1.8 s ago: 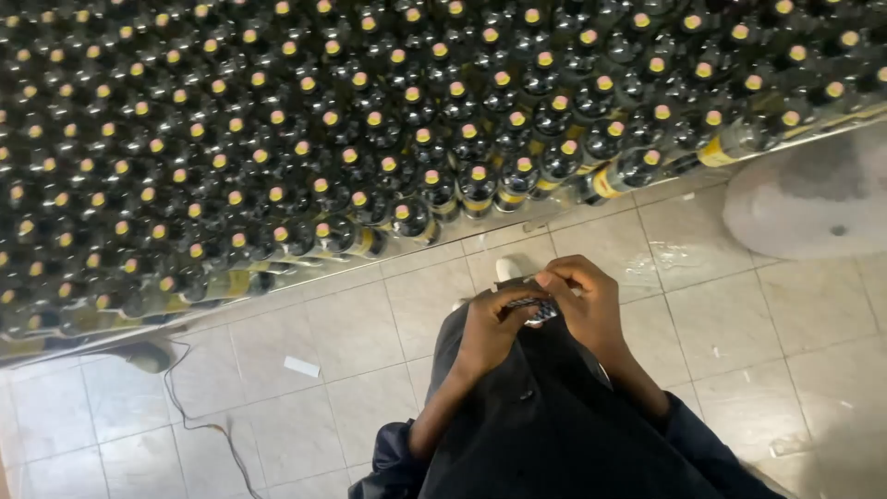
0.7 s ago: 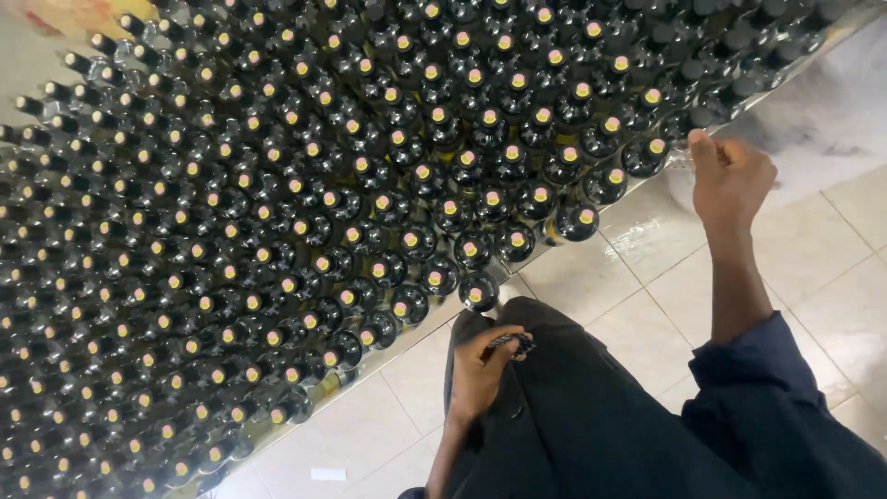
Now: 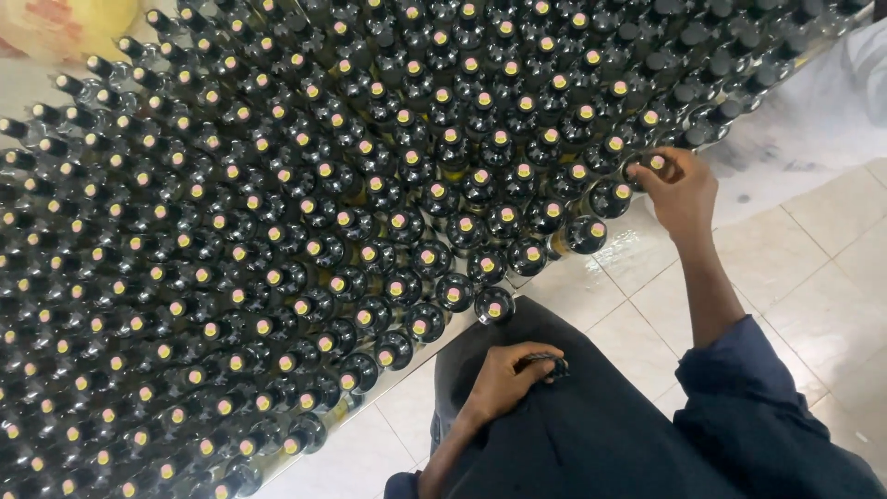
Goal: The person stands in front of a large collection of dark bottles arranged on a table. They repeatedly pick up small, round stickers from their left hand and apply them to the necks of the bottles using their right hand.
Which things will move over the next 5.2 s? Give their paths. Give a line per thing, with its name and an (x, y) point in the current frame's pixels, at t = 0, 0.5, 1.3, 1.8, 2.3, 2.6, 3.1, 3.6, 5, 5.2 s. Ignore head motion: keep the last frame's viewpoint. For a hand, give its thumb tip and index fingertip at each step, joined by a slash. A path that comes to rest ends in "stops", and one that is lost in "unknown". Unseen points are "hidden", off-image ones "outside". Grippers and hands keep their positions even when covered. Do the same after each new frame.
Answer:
stack of shiny seal stickers: (546, 365) (614, 294) (695, 226) (665, 239) (657, 241) (635, 214) (628, 238) (628, 220) (627, 188) (626, 185)
clear seal with round sticker: (657, 162) (684, 151) stops
clear seal with round sticker: hidden hidden (714, 133) (661, 118) (658, 124) (670, 111) stops
clear seal with round sticker: hidden hidden hidden hidden hidden hidden (682, 104) (654, 71) (644, 76) (644, 76)
left hand: (551, 363)/(562, 354) (624, 293)/(618, 287) (705, 218)/(690, 217) (676, 234)/(662, 231) (672, 236)/(658, 239) (654, 209)/(639, 203) (640, 232)/(629, 224) (639, 215)/(626, 216) (639, 182)/(626, 181) (635, 177)/(622, 177)
right hand: (630, 166)/(650, 158) (672, 180)/(692, 149) (722, 123)/(725, 132) (664, 100)/(689, 115) (643, 142)/(656, 115) (660, 203)/(652, 199) (686, 104)/(687, 113) (646, 55)/(697, 71) (643, 169)/(635, 176) (657, 92)/(652, 92)

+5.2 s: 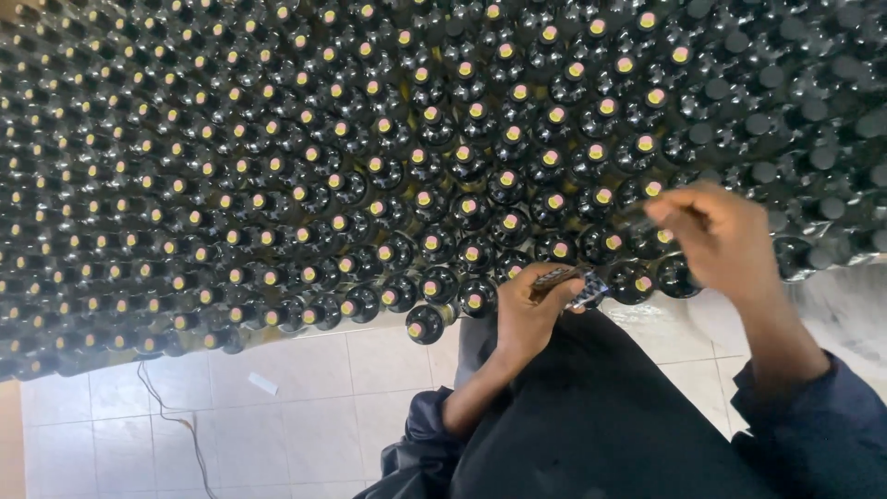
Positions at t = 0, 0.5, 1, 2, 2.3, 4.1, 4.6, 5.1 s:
stack of shiny seal stickers: (570, 284) (555, 285) (557, 287) (577, 250) (579, 245) (568, 300) (449, 362) (307, 476)
clear seal with round sticker: (635, 215) (668, 137) (652, 140) (639, 144) (639, 144) hidden hidden hidden
clear seal with round sticker: hidden hidden hidden (639, 209) (602, 249) hidden hidden hidden
left hand: (579, 282)/(575, 274) (567, 285)/(561, 277) (569, 289)/(563, 281) (590, 246)/(588, 236) (591, 242)/(593, 234) (573, 294)/(562, 282) (460, 359)/(449, 341) (299, 481)/(300, 460)
right hand: (655, 212)/(654, 208) (672, 112)/(708, 152) (633, 148)/(659, 134) (655, 187)/(648, 192) (606, 234)/(596, 224) unknown

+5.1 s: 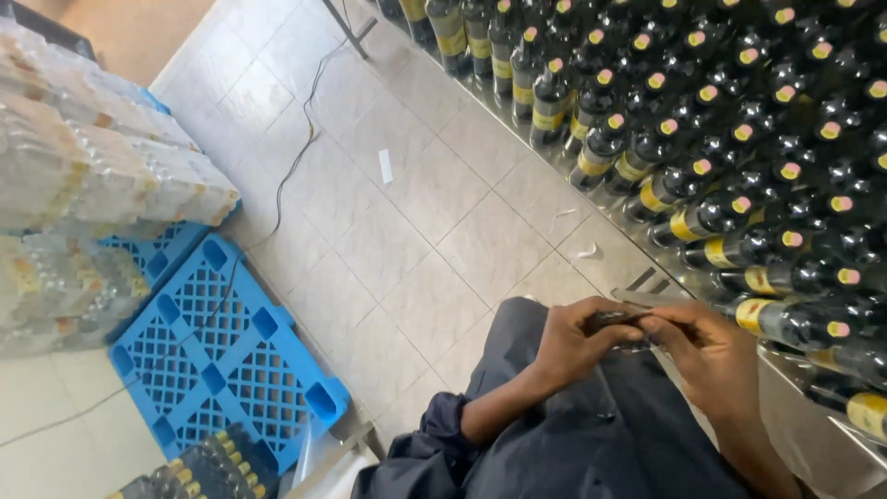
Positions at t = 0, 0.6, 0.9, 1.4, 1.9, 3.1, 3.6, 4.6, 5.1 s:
stack of shiny seal stickers: (619, 327) (535, 154) (543, 118) (510, 63) (483, 65) (537, 63) (538, 60) (516, 54) (522, 55)
clear seal with round sticker: hidden hidden (584, 100) (613, 84) (602, 94) hidden hidden hidden hidden
left hand: (637, 330)/(636, 311) (529, 148)/(544, 145) (551, 113)/(558, 114) (510, 55)/(522, 62) (484, 60)/(500, 70) (540, 59)/(553, 62) (541, 59)/(554, 60) (521, 47)/(531, 55) (528, 46)/(538, 60)
right hand: (649, 320)/(647, 316) (556, 138)/(558, 139) (596, 80)/(593, 88) (628, 69)/(637, 90) (586, 82)/(615, 99) (559, 62)/(566, 70) (557, 57)/(561, 64) (671, 34)/(665, 77) (629, 48)/(653, 64)

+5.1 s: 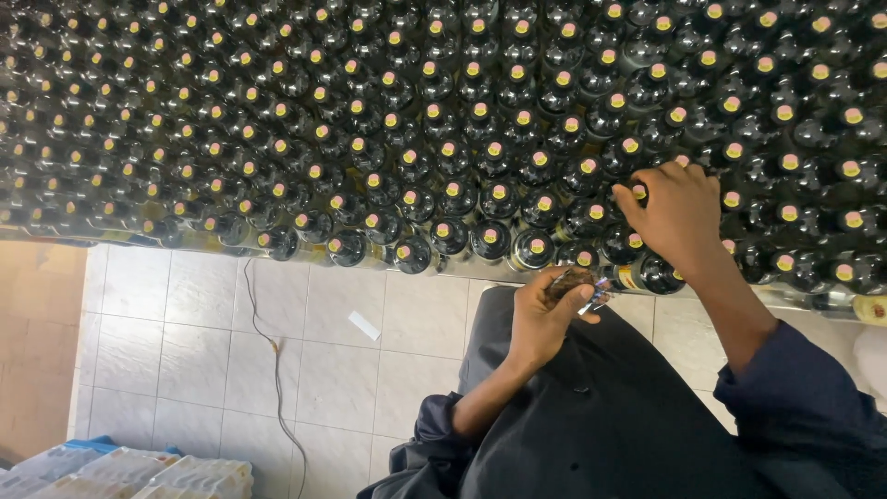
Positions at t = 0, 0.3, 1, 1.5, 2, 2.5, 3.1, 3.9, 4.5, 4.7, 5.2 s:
stack of shiny seal stickers: (578, 288) (586, 287) (633, 273) (623, 266) (597, 252) (609, 256) (625, 275) (639, 309) (647, 340) (636, 337) (616, 313)
clear seal with round sticker: (639, 191) (644, 193) (774, 171) (774, 171) (774, 171) hidden hidden hidden hidden hidden hidden
clear seal with round sticker: hidden hidden hidden (720, 168) (742, 150) (728, 158) (733, 149) (733, 149) hidden hidden hidden
clear seal with round sticker: hidden hidden hidden hidden hidden hidden hidden (719, 295) (685, 275) stops
left hand: (589, 287)/(588, 277) (598, 288)/(593, 275) (658, 275)/(641, 263) (642, 257)/(640, 250) (615, 246)/(615, 241) (627, 250)/(627, 245) (648, 276)/(640, 267) (655, 309)/(647, 288) (664, 338)/(655, 333) (655, 335)/(644, 334) (641, 327)/(621, 300)
right hand: (618, 189)/(639, 182) (623, 207)/(644, 182) (653, 260)/(648, 255) (722, 139)/(759, 189) (754, 123)/(792, 174) (701, 158)/(732, 163) (681, 241)/(677, 237) (723, 289)/(726, 291) (687, 266)/(700, 276) (669, 282)/(687, 260) (674, 291)/(710, 264)

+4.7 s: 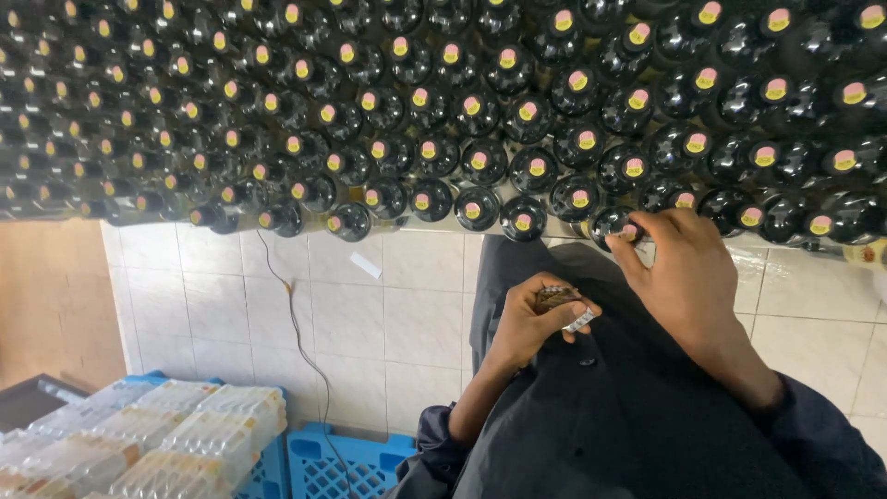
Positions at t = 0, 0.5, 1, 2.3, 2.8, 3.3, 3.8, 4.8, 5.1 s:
stack of shiny seal stickers: (565, 305) (548, 280) (553, 293) (551, 284) (559, 281) (537, 280) (541, 280) (574, 276) (554, 264)
clear seal with round sticker: hidden hidden (576, 305) (737, 217) stops
clear seal with round sticker: hidden hidden hidden hidden (603, 276) (721, 143) (687, 145) stops
left hand: (583, 304)/(575, 301) (569, 297)/(556, 264) (561, 298)/(560, 286) (566, 289)/(563, 268) (578, 284)/(575, 271) (555, 274)/(547, 266) (557, 276)/(550, 270) (585, 278)/(592, 252) (559, 257)/(564, 237)
right hand: (613, 241)/(636, 215) (603, 260)/(647, 227) (585, 299)/(582, 292) (655, 224)/(715, 190) (615, 273)/(610, 265) (734, 120)/(755, 171) (669, 139)/(693, 139) (601, 271)/(595, 262) (566, 277)/(568, 258)

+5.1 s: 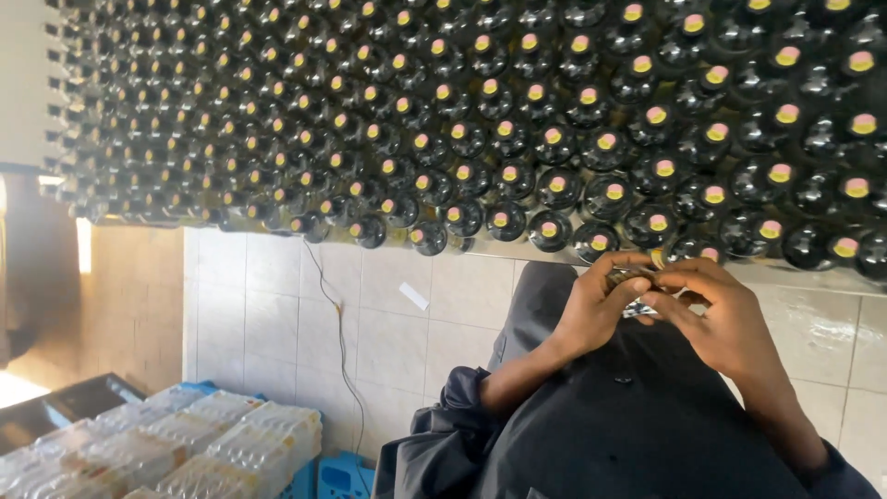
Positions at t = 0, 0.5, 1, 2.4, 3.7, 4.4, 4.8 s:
stack of shiny seal stickers: (636, 288) (620, 294) (612, 295) (569, 290) (572, 287) (619, 280) (632, 279)
clear seal with round sticker: hidden hidden hidden (799, 74) (722, 71) (711, 84) (711, 84)
left hand: (644, 280)/(647, 262) (632, 298)/(634, 264) (621, 298)/(628, 281) (574, 289)/(580, 279) (579, 287)/(584, 273) (634, 288)/(626, 271) (652, 283)/(639, 273)
right hand: (650, 301)/(651, 284) (643, 296)/(643, 274) (648, 281)/(645, 275) (825, 47)/(884, 99) (699, 93)/(742, 64) (646, 276)/(643, 273) (719, 210)/(712, 203)

